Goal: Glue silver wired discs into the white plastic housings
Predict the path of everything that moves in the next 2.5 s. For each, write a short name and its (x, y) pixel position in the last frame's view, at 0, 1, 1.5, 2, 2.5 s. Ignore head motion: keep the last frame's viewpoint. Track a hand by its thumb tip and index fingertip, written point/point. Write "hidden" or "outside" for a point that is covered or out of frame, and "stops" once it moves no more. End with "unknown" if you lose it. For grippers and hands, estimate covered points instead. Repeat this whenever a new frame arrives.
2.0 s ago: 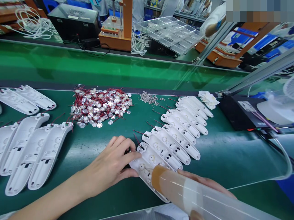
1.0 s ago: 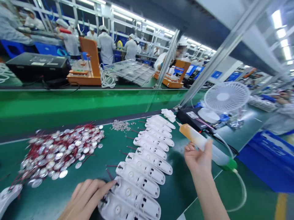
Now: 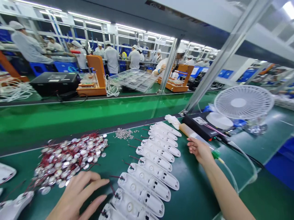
silver disc with red wires: hidden hidden hidden (93, 156) (121, 175)
left hand: (103, 195)/(106, 179) (96, 151)/(101, 151) (100, 149)/(101, 153) (106, 148)/(108, 147) (121, 169)/(125, 171)
right hand: (189, 136)/(187, 138) (172, 130)/(171, 134) (163, 133)/(163, 138) (158, 137)/(157, 144) (133, 164)/(128, 172)

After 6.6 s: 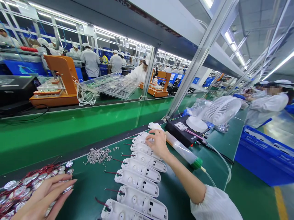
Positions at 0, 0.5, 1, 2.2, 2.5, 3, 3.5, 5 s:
silver disc with red wires: hidden hidden hidden hidden (78, 196) (99, 208) hidden hidden
right hand: (146, 140)/(145, 142) (113, 173)/(112, 159) (113, 199)/(110, 209) (145, 147)/(143, 150) (128, 163)/(125, 159) (116, 197)/(114, 202) (152, 152)/(153, 156) (116, 200)/(112, 204)

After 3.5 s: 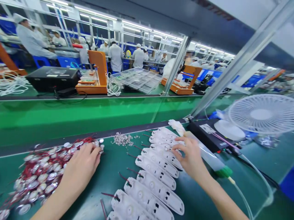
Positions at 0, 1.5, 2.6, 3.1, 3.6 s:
silver disc with red wires: hidden hidden (101, 152) (127, 181) hidden
left hand: (98, 152)/(99, 151) (119, 173)/(119, 174) (100, 151)/(106, 145) (125, 175)/(127, 177) (96, 168)/(101, 165)
right hand: (173, 147)/(173, 151) (140, 177)/(137, 179) (159, 156)/(157, 159) (138, 179)/(133, 166) (154, 170)/(152, 173)

